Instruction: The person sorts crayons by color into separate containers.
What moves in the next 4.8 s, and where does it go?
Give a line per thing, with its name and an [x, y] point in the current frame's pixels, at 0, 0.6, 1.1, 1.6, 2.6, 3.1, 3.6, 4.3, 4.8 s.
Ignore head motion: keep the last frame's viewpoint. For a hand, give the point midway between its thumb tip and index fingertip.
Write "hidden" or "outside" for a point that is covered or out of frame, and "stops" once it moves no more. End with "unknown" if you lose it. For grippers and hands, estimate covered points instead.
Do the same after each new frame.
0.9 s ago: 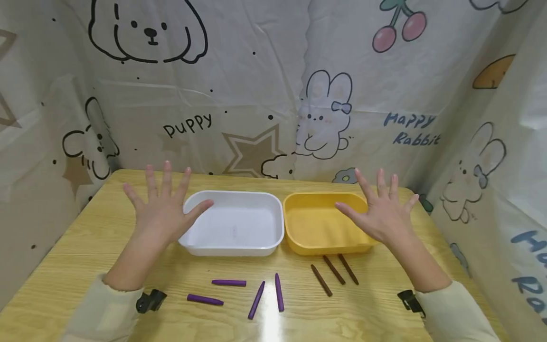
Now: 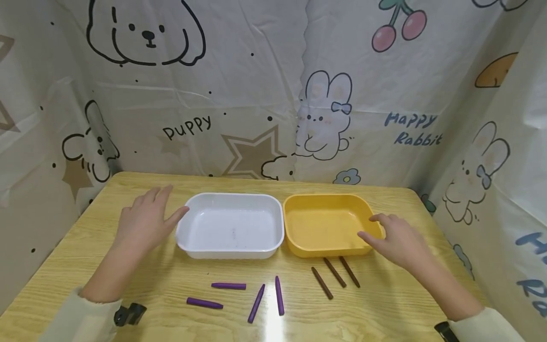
brown crayon: [350, 272] [350, 272] [347, 267] [349, 266] [339, 250] [320, 239] [303, 231] [278, 231] [259, 230]
left hand: [182, 196] [181, 211] [185, 215] stops
right hand: [362, 226] [351, 261] [342, 265] [344, 265] [335, 251] [317, 239] [299, 233] [276, 232] [258, 232]

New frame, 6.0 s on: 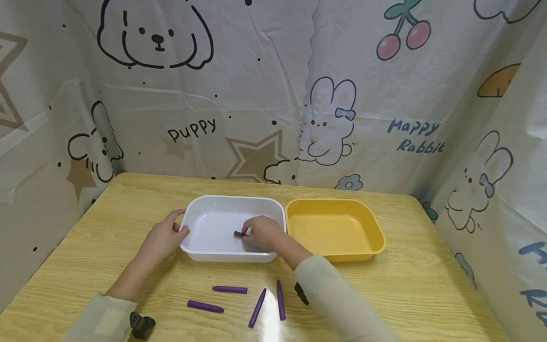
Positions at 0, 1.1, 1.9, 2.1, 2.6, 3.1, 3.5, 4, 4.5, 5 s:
right hand: [244, 235] [244, 233] [258, 231] [264, 232] [285, 238] [309, 250] [327, 261] [335, 271] [333, 273] [333, 276]

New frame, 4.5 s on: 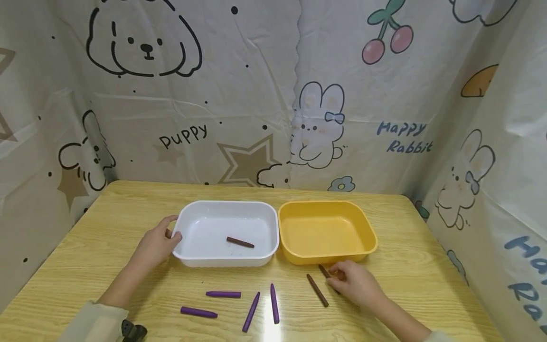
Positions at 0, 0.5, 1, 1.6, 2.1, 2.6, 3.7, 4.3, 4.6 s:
brown crayon: [328, 276] [330, 276] [328, 279] [325, 278] [318, 276] [313, 265] [290, 245] [276, 241] [271, 238]
right hand: [326, 274] [326, 277] [326, 278] [323, 277] [316, 274] [311, 265] [289, 246] [275, 241] [270, 239]

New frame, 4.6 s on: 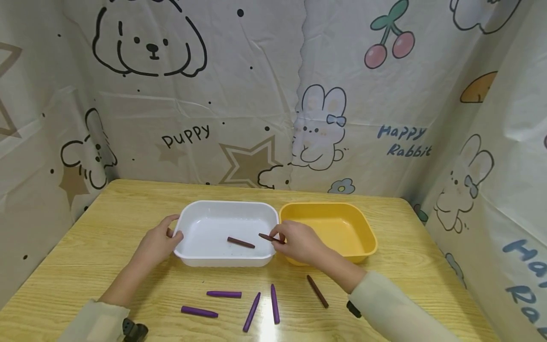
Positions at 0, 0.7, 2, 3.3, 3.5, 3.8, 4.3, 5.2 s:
brown crayon: [273, 238] [262, 236] [244, 232] [242, 236] stops
right hand: [272, 240] [262, 237] [244, 234] [242, 237] [242, 236] [243, 233] [246, 229] [262, 236]

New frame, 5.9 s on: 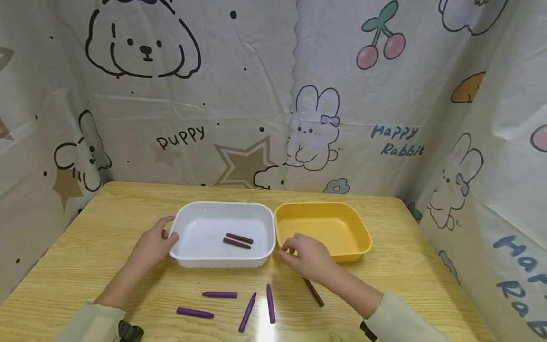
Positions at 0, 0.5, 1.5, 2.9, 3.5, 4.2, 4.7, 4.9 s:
brown crayon: [314, 291] [314, 291] [313, 289] [306, 277] [303, 275] [296, 269] [289, 259] [285, 254]
right hand: [280, 252] [296, 268] [308, 282] [302, 276] [300, 273] [294, 268] [287, 258] [283, 254]

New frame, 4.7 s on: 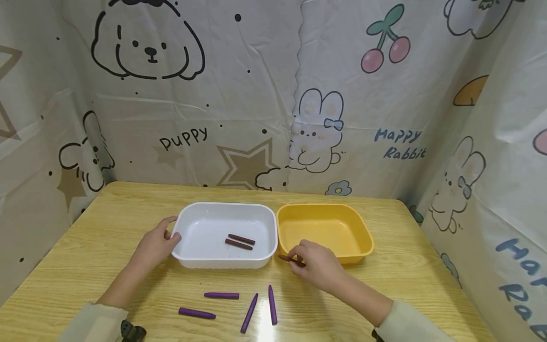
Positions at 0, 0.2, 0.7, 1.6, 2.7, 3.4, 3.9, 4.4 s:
brown crayon: [291, 260] [288, 255] [275, 248] [249, 243] [230, 245] [229, 248] [229, 248] [233, 250]
right hand: [290, 260] [286, 255] [274, 248] [247, 244] [231, 247] [230, 247] [230, 246] [233, 241]

